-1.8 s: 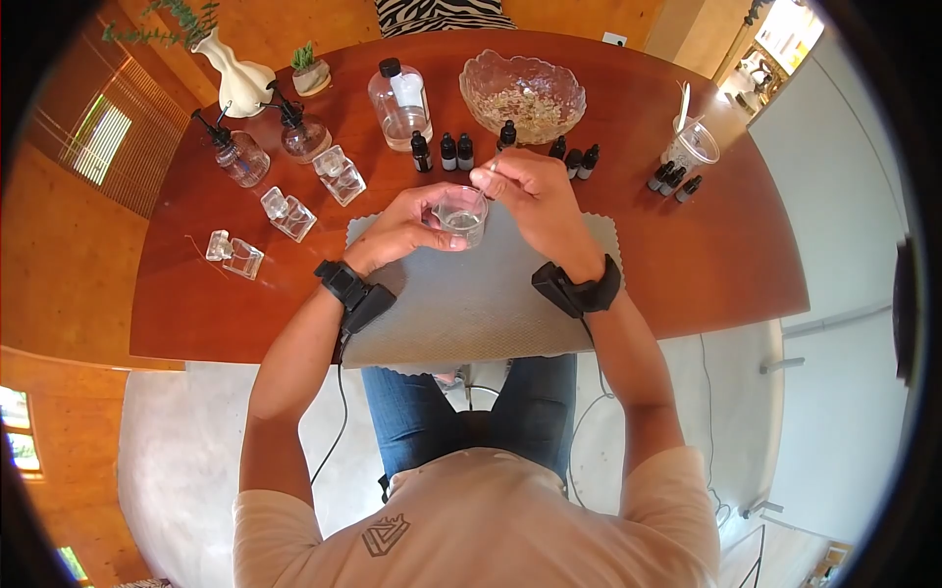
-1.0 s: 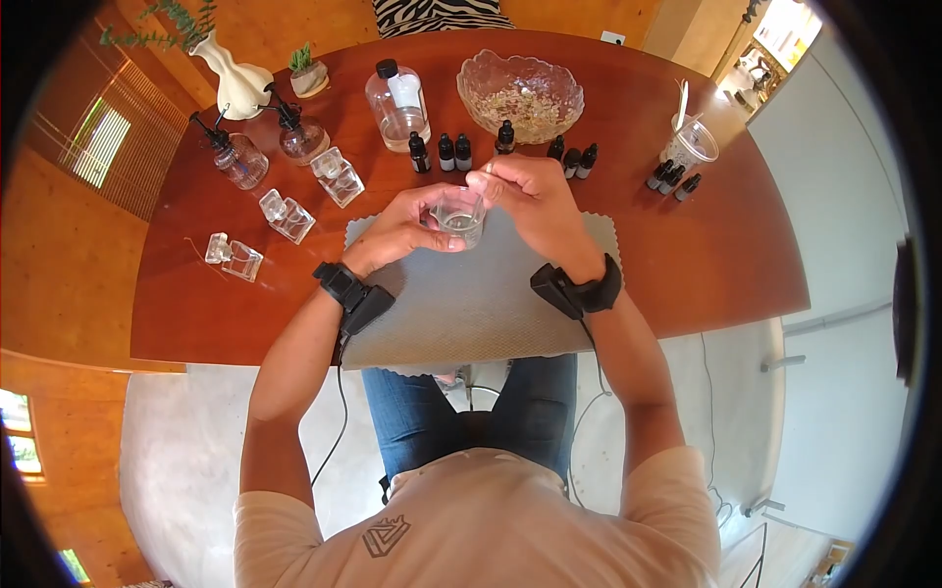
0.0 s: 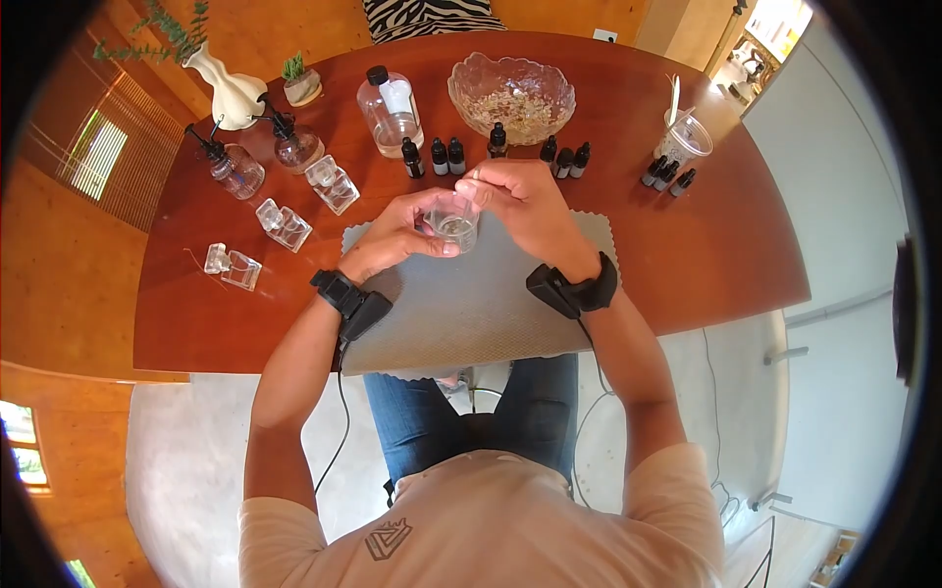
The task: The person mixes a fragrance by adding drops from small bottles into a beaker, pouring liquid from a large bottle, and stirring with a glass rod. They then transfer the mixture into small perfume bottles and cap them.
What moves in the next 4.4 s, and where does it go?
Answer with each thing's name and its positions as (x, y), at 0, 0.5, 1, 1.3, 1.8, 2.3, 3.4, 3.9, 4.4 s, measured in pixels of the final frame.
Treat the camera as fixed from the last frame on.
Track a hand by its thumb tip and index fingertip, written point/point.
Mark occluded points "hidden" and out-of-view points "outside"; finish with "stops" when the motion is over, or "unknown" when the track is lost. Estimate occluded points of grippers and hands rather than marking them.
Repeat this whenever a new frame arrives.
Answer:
right hand: (465, 185)/(477, 189) (463, 194)/(473, 199) (464, 192)/(476, 194) (466, 193)/(477, 201) (465, 198)/(474, 199) (470, 186)/(480, 188) (470, 186)/(477, 187) (462, 200)/(462, 203) (465, 201)/(462, 204)

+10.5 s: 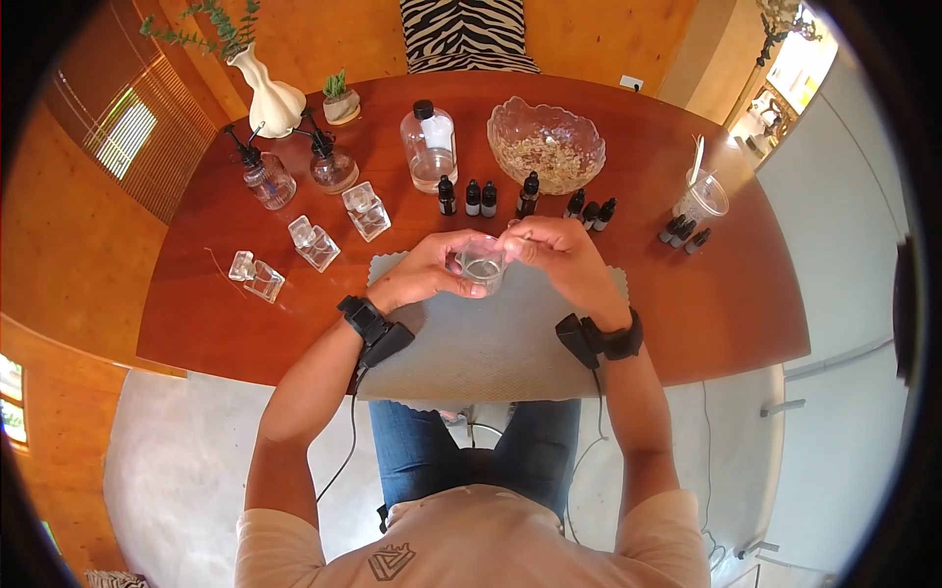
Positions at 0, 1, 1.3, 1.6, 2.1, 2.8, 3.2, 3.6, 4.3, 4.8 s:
glass stirring rod: (503, 243) (510, 242) (505, 237) (500, 246) (512, 233) (556, 217) (767, 204) (725, 184) (717, 176) hidden
right hand: (508, 242)/(505, 251) (508, 243)/(507, 250) (501, 230)/(517, 239) (492, 248)/(506, 253) (509, 224)/(522, 238) (579, 191)/(561, 209) (805, 221)/(795, 212) (751, 182)/(740, 176) (637, 324)/(622, 317) (520, 277)/(518, 288)

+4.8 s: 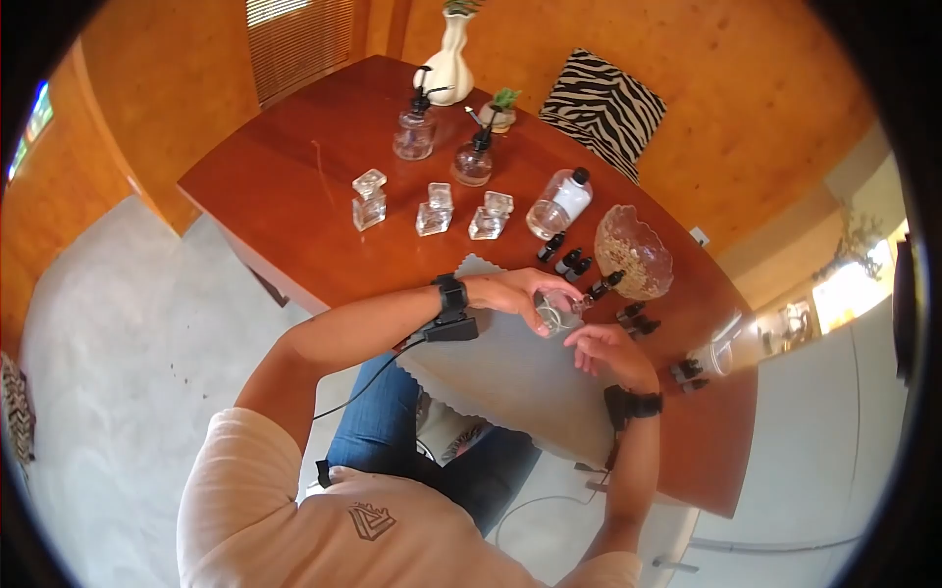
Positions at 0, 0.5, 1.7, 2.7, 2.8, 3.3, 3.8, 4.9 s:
clear square perfume cap: (368, 182) (368, 182) (360, 190) (678, 312) (655, 346) (617, 376) stops
left hand: (545, 336)/(581, 298) (524, 280)/(558, 236) (372, 212)/(365, 203) (376, 215)/(366, 185) (375, 215)/(366, 186) (375, 218)/(366, 194) (373, 217)/(367, 198) (366, 216)/(359, 210)
right hand: (584, 338)/(572, 345) (591, 345)/(581, 351) (342, 180)/(366, 187) (677, 308)/(676, 308) (656, 342)/(655, 342) (622, 365)/(631, 356) (523, 284)/(529, 267) (360, 183)/(368, 177)

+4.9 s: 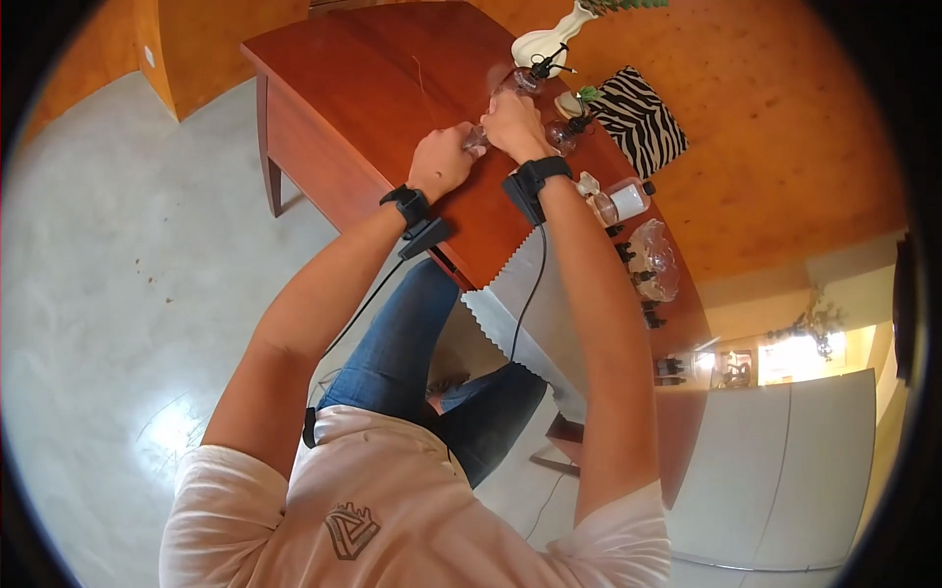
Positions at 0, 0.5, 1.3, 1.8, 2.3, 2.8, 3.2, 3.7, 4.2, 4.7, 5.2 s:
clear square perfume cap: (631, 355) (631, 355) (631, 355) (631, 355) (632, 353) (633, 350) (637, 334) stops
gold spray pump with tube: (490, 118) (496, 123) (667, 185) (651, 332) (621, 326) stops
left hand: (483, 148)/(472, 139) (481, 150)/(472, 139) (484, 151)/(477, 133) (510, 120)/(503, 71) (618, 219)/(623, 220) (608, 247)/(610, 249) (605, 259)/(608, 262) stops
right hand: (488, 116)/(492, 114) (492, 126)/(497, 122) (670, 183)/(666, 175) (660, 333)/(655, 330) (642, 324)/(641, 321) (628, 353)/(636, 342) (634, 334)/(639, 326) (638, 322)/(652, 300) (710, 358)/(717, 347) (703, 368)/(705, 368) (708, 365)/(706, 365)

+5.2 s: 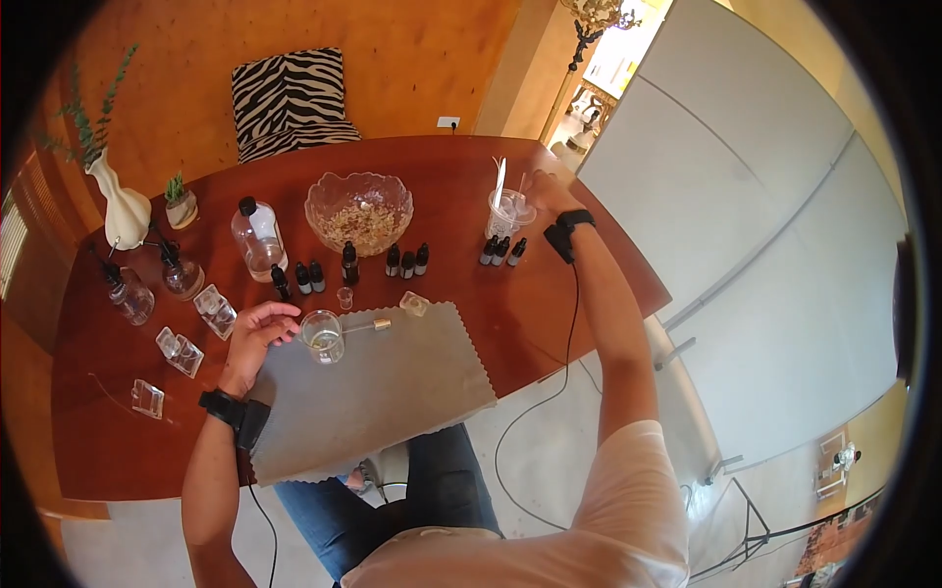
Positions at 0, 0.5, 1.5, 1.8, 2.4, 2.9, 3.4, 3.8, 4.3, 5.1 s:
small glass beaker: (324, 337) (324, 337) (324, 337) (324, 337) (324, 337) (324, 337) (320, 337) (156, 351) (139, 362) (136, 359)
small clear plastic funnel: (527, 198) (455, 193) (122, 376) (132, 382) (139, 371) (134, 381) (134, 380) (134, 378) (139, 372) (141, 368)
left hand: (285, 323)/(296, 313) (276, 317)/(285, 304) (123, 390)/(131, 369) (134, 391)/(144, 371) (134, 385)/(144, 371) (130, 388)/(144, 375) (129, 388)/(143, 374) (133, 391)/(144, 374) (134, 385)/(144, 368) (135, 381)/(146, 366)
right hand: (529, 191)/(529, 191) (472, 190)/(468, 192) (119, 374)/(127, 382) (128, 385)/(137, 390) (114, 360)/(119, 362) (357, 345)/(343, 298) (311, 362)/(305, 326) (143, 380)/(136, 338) (132, 397)/(125, 355) (140, 391)/(127, 358)

